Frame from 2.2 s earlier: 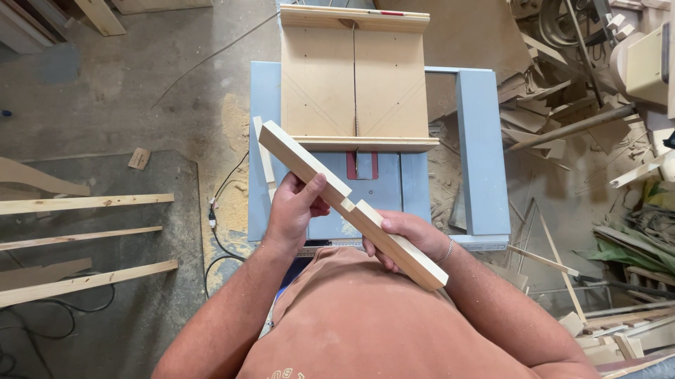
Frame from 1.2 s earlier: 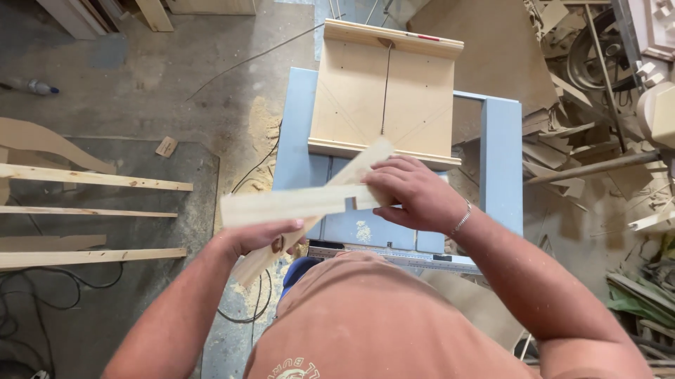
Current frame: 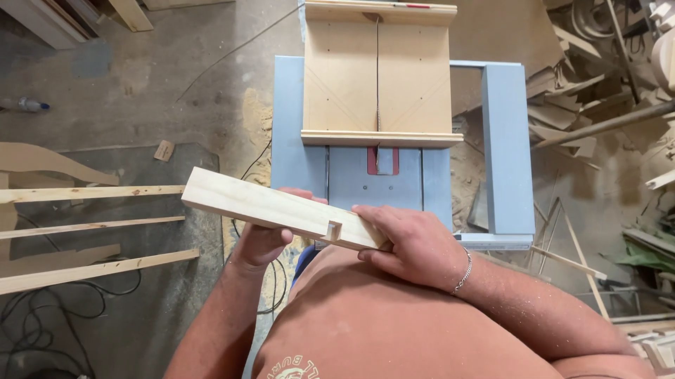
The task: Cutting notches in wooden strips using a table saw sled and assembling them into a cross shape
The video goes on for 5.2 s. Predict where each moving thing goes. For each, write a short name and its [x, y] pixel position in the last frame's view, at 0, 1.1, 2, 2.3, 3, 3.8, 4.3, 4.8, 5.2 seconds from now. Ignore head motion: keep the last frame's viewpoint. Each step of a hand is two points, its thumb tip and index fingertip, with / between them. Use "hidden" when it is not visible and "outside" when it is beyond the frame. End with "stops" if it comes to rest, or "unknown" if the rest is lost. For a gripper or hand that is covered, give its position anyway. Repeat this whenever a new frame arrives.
pale notched wooden strip: [306, 219] [300, 258] [307, 238] [305, 238] [307, 221] [301, 192] [301, 183] [357, 119] [419, 94]
notched wooden strip with a dark knot: hidden [302, 234] [307, 216] [311, 215] hidden hidden hidden [320, 148] [316, 121]
left hand: [292, 237]/[308, 190] [286, 276]/[277, 233] [286, 260]/[275, 216] [286, 255]/[282, 215] [290, 243]/[286, 203] [299, 197]/[304, 182] [301, 184]/[306, 177] [333, 151]/[332, 138] [314, 134]/[309, 135]
right hand: [362, 254]/[355, 209] [375, 264]/[369, 233] [390, 235]/[378, 213] [388, 235]/[380, 220] [376, 244]/[380, 220] [357, 221]/[358, 202] [355, 223]/[355, 192] [374, 166]/[381, 152] [427, 129]/[446, 130]

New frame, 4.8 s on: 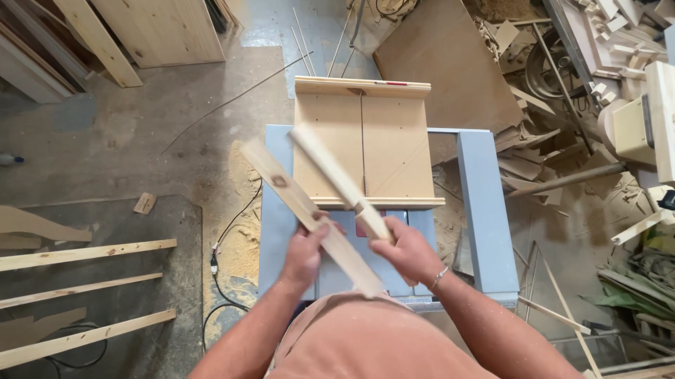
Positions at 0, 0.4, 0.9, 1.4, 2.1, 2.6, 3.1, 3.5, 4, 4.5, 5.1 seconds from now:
pale notched wooden strip: [352, 198] [406, 165] [416, 215] [406, 210] [416, 195] [362, 247] [354, 254] [359, 247] [358, 251] [363, 255] [364, 247]
notched wooden strip with a dark knot: [315, 221] [306, 192] [292, 248] [317, 227] [343, 254] [344, 284] stops
wooden table saw sled: [363, 145] [365, 143] [366, 196] [365, 194] [365, 194] [365, 194] [365, 194] [365, 194] [365, 194] [365, 194] [366, 187]
left hand: [328, 226]/[327, 212] [308, 204]/[303, 204] [311, 247]/[306, 252] [327, 238]/[317, 232] [343, 269]/[338, 246] [350, 286]/[345, 282] [310, 329]/[309, 336] [301, 319]/[301, 327] [295, 311]/[297, 320] [260, 305]/[263, 313] [330, 261]/[329, 240]
right hand: [371, 244]/[376, 228] [416, 198]/[432, 198] [429, 248]/[437, 243] [426, 234]/[431, 225] [436, 225]/[439, 219] [391, 252]/[391, 246] [391, 271]/[393, 247] [394, 263]/[399, 243] [400, 267]/[401, 245] [404, 270]/[412, 253] [406, 259]/[411, 242]

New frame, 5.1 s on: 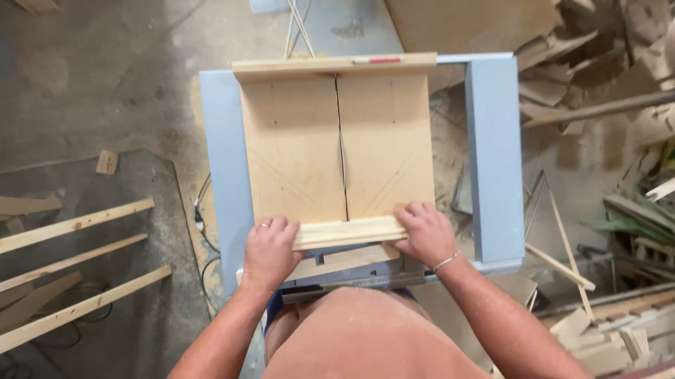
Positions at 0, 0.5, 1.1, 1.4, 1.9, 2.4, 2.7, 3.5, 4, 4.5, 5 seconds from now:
pale notched wooden strip: [343, 228] [343, 204] [344, 191] [344, 191] [345, 190] [345, 188] [345, 188] [346, 187] [346, 183] [345, 177] [343, 170]
wooden table saw sled: [342, 153] [340, 125] [339, 108] [338, 108] [339, 107] [338, 106] [338, 106] [338, 105] [338, 101] [337, 95] [335, 87]
left hand: [303, 248]/[298, 225] [298, 221]/[294, 205] [299, 204]/[296, 193] [300, 202]/[297, 190] [300, 200]/[298, 187] [299, 197]/[299, 186] [298, 197]/[300, 185] [298, 196]/[300, 184] [298, 192]/[300, 180] [297, 187]/[300, 173] [294, 179]/[297, 165]
right hand: [393, 239]/[400, 219] [393, 212]/[395, 191] [396, 195]/[398, 179] [397, 195]/[400, 178] [397, 194]/[401, 178] [396, 194]/[401, 177] [397, 194]/[401, 177] [396, 193]/[401, 176] [397, 189]/[400, 172] [396, 184]/[400, 166] [394, 175]/[398, 157]

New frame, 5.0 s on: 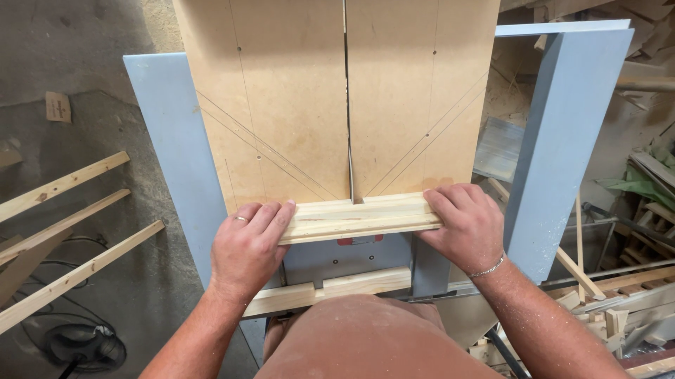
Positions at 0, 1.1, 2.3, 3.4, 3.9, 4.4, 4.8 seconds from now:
pale notched wooden strip: [352, 212] [354, 224] [355, 233] [355, 221] [351, 146] [353, 240] [346, 261]
wooden table saw sled: [348, 93] [348, 106] [351, 122] [351, 108] [346, 30] [348, 128] [352, 149]
left hand: [287, 224]/[290, 207] [288, 242]/[293, 221] [294, 244]/[297, 231] [292, 236]/[294, 221] [276, 168]/[277, 145] [301, 269]/[291, 242] [284, 283]/[276, 262]
right hand: [418, 215]/[428, 195] [418, 231]/[428, 211] [419, 234]/[427, 217] [420, 225]/[428, 207] [411, 159]/[437, 139] [413, 248]/[429, 231] [405, 275]/[421, 242]

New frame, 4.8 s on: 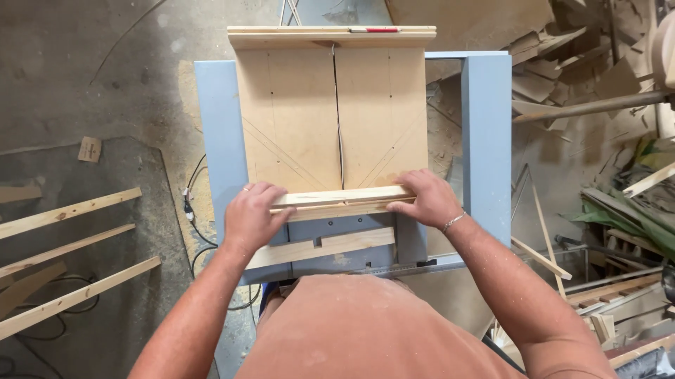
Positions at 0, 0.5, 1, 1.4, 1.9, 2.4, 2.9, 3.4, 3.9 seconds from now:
pale notched wooden strip: [340, 196] [356, 225] [413, 244] [386, 238] [375, 266] [368, 296] [353, 293] [346, 342] [348, 365]
notched wooden strip with a dark knot: [317, 247] [317, 247] [335, 268] [364, 276] [372, 291] [376, 300] [372, 293] [407, 284] [423, 323]
left hand: [291, 211]/[286, 193] [286, 248]/[263, 233] [327, 292]/[319, 273] [354, 291]/[364, 311] [392, 322]/[385, 299] [397, 344]/[392, 307] [391, 343]/[382, 295] [410, 358]/[385, 314] outside/[396, 326]
right hand: [387, 209]/[396, 185] [385, 252]/[385, 238] [438, 294]/[426, 280] [421, 274]/[422, 252] [415, 293]/[412, 273] [405, 319]/[402, 296] [398, 312]/[398, 293] [398, 360]/[399, 306] outside/[390, 316]

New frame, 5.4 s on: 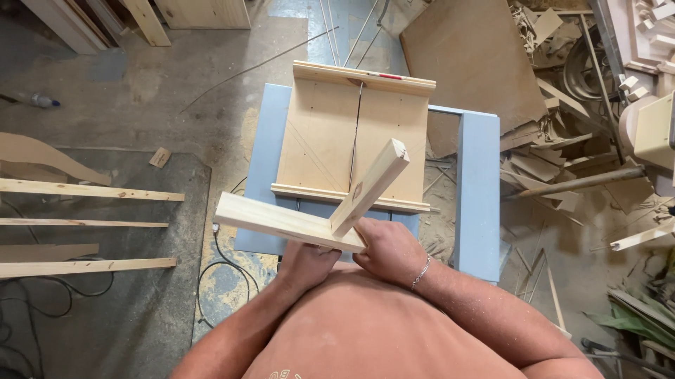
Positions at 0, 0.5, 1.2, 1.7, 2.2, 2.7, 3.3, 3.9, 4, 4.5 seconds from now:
pale notched wooden strip: [306, 227] [305, 212] [327, 256] [341, 236] stops
notched wooden strip with a dark knot: [354, 207] [357, 200] [281, 175] [275, 179] [304, 165] [332, 167] [342, 182] [346, 185] stops
left hand: [339, 245]/[332, 242] [326, 233]/[319, 235] [277, 212]/[261, 201] [275, 196]/[261, 175] [303, 177]/[298, 160] [314, 175]/[318, 162] [313, 192]/[309, 168] [314, 185]/[311, 171] [314, 183]/[311, 170] [313, 179]/[312, 166]
right hand: [356, 251]/[365, 239] [347, 243]/[359, 235] [365, 268]/[365, 252] [358, 243]/[358, 224] [347, 175]/[360, 144] [379, 175]/[382, 160] [379, 204]/[386, 186] [388, 203]/[389, 189] [388, 202]/[389, 187] [389, 198]/[389, 183]

